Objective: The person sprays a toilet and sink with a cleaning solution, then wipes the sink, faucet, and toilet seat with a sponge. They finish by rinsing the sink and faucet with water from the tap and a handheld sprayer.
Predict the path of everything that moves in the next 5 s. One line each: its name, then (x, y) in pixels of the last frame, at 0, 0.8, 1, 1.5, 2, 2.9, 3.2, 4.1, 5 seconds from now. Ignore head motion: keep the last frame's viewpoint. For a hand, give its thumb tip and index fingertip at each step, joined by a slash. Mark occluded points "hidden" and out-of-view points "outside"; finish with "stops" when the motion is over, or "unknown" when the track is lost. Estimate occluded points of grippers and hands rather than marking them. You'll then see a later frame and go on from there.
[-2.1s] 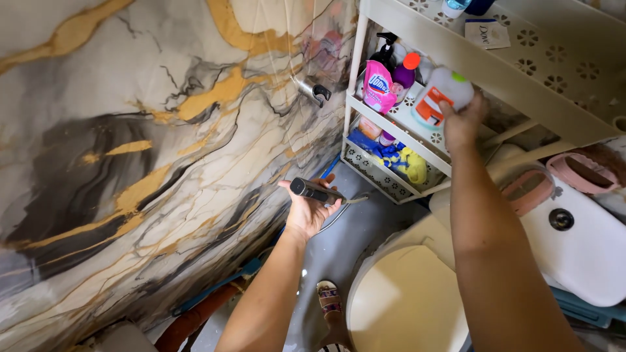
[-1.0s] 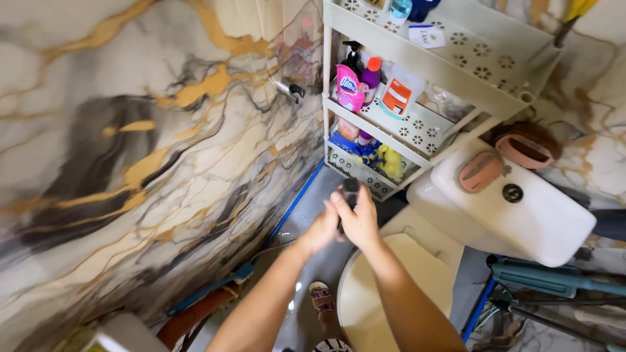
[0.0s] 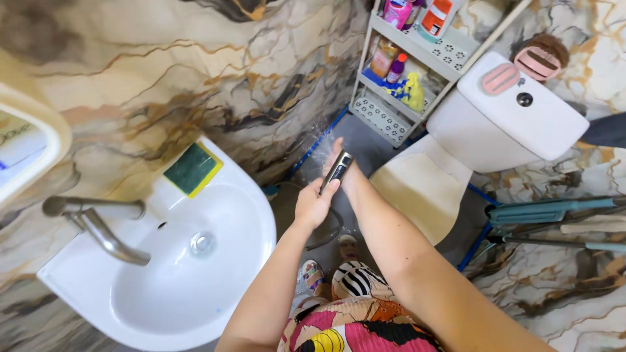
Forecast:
handheld bidet sprayer: (335, 173) (345, 182) (338, 186) (338, 178) (340, 169) outside outside hidden hidden
yellow and green sponge: (193, 169) (193, 169) (193, 169) (193, 169) (193, 169) (193, 169) (193, 169) (223, 190) (236, 268)
left hand: (337, 182)/(331, 193) (319, 145)/(330, 150) (321, 151)/(326, 144) (316, 142)/(322, 145) (315, 133)/(321, 139) (323, 100)/(323, 106) (318, 98)/(316, 104) (244, 279)/(241, 279) (191, 290)/(161, 290)
right hand: (334, 139)/(331, 148) (328, 177)/(334, 183) (320, 186)/(327, 189) (318, 179)/(328, 183) (319, 170)/(329, 175) outside outside (241, 196)/(215, 182) (249, 266)/(243, 264)

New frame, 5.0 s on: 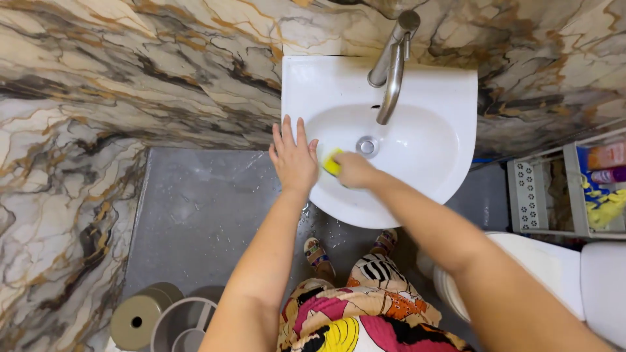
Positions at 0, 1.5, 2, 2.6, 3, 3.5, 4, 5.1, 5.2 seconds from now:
yellow and green sponge: (334, 162) (415, 120) (367, 139) (343, 194) (363, 198) (340, 189) (309, 140) (308, 154) (357, 194)
left hand: (314, 142)/(299, 119) (312, 144)/(291, 117) (309, 146)/(291, 122) (305, 138)/(286, 118) (300, 138)/(284, 118) (299, 136)/(281, 117) (294, 133)/(281, 115) (298, 134)/(279, 116) (302, 135)/(276, 116)
right hand: (340, 172)/(338, 165) (399, 120)/(407, 117) (364, 141)/(366, 143) (348, 202)/(341, 194) (370, 205)/(368, 195) (345, 192)/(340, 189) (306, 144)/(311, 135) (314, 160)/(308, 151) (361, 196)/(346, 187)

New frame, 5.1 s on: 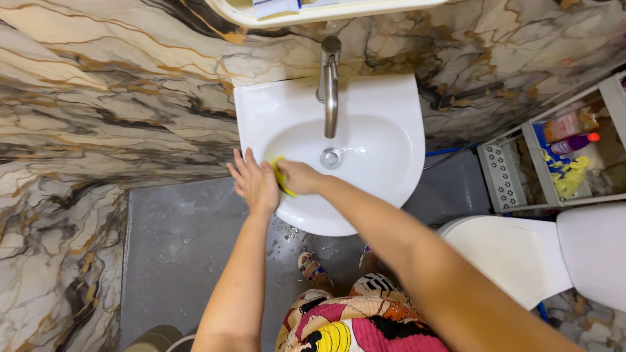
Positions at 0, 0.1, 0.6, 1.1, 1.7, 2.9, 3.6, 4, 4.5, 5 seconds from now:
yellow and green sponge: (283, 177) (332, 207) (290, 169) (294, 172) (340, 105) (411, 142) (414, 131) (415, 105) (360, 217) (395, 161)
left hand: (267, 162)/(248, 149) (271, 162)/(245, 150) (271, 166)/(239, 154) (285, 166)/(263, 146) (288, 161)/(268, 141) (282, 163)/(262, 146) (285, 159)/(265, 142) (286, 155)/(265, 138) (288, 192)/(265, 175) (285, 214)/(269, 201)
right hand: (290, 181)/(284, 173) (338, 208)/(324, 202) (307, 178)/(291, 174) (297, 189)/(297, 176) (345, 115)/(342, 98) (402, 111)/(388, 123) (408, 85)/(387, 102) (390, 123)/(404, 104) (352, 194)/(371, 195) (392, 165)/(393, 154)

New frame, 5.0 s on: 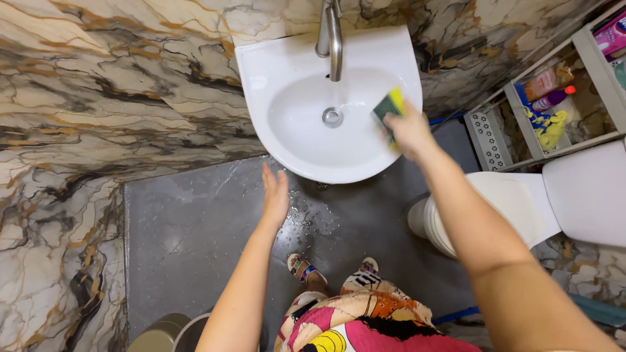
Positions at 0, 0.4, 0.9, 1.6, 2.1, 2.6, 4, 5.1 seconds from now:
yellow and green sponge: (390, 113) (382, 142) (410, 110) (279, 63) (284, 40) (295, 48) (346, 71) outside
left hand: (282, 172)/(263, 164) (308, 153)/(262, 161) (311, 148)/(267, 151) (219, 174)/(245, 165) (227, 176)/(256, 173) (236, 155)/(258, 155) (302, 45)/(281, 32) (314, 64)/(301, 60)
right hand: (387, 117)/(388, 107) (381, 161)/(378, 139) (400, 130)/(403, 104) (272, 81)/(274, 54) (288, 53)/(286, 36) (291, 79)/(293, 44) (344, 86)/(340, 67) (293, 9)/(292, 7)

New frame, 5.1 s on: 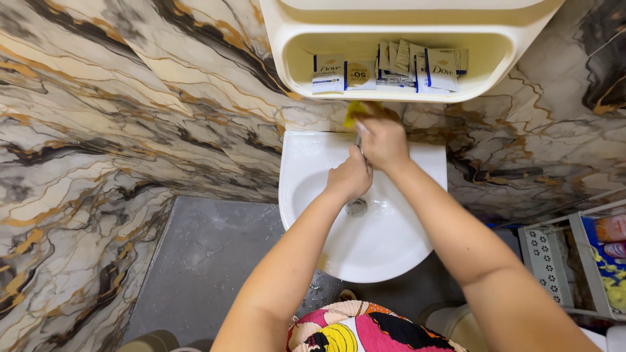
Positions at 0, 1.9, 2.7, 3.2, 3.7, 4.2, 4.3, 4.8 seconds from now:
yellow and green sponge: (360, 113) (369, 171) (334, 194) (364, 198) (389, 190) (415, 176) (361, 173) (333, 186)
left hand: (368, 166)/(357, 159) (330, 249)/(328, 231) (335, 229)/(317, 209) (340, 220)/(319, 201) (339, 218)/(319, 199) (333, 218)/(314, 199) (332, 219)/(313, 200) (326, 215)/(301, 203)
right hand: (358, 126)/(358, 123) (373, 177)/(375, 170) (340, 200)/(353, 189) (365, 209)/(361, 203) (381, 199)/(384, 188) (412, 180)/(410, 177) (371, 177)/(381, 171) (334, 197)/(337, 184)

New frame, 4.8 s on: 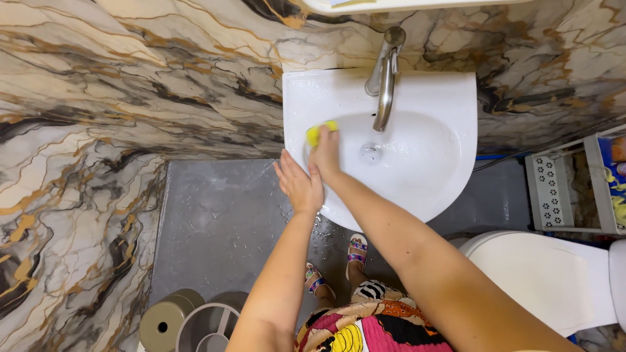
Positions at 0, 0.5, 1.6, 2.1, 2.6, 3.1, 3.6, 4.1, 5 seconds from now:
yellow and green sponge: (321, 133) (425, 145) hidden (308, 96) (299, 107) (339, 202) (293, 183) (429, 177) (387, 211)
left hand: (311, 165)/(283, 153) (320, 168)/(287, 151) (242, 183)/(272, 179) (220, 200)/(249, 198) (226, 201)/(253, 203) (237, 191)/(264, 197) (256, 169)/(275, 168) (309, 183)/(276, 162) (293, 161)/(266, 155)
right hand: (322, 145)/(325, 130) (428, 170)/(425, 167) (269, 134)/(267, 125) (300, 141)/(299, 127) (293, 139)/(294, 128) (361, 219)/(356, 207) (291, 201)/(278, 181) (409, 184)/(418, 174) (396, 192)/(396, 183)

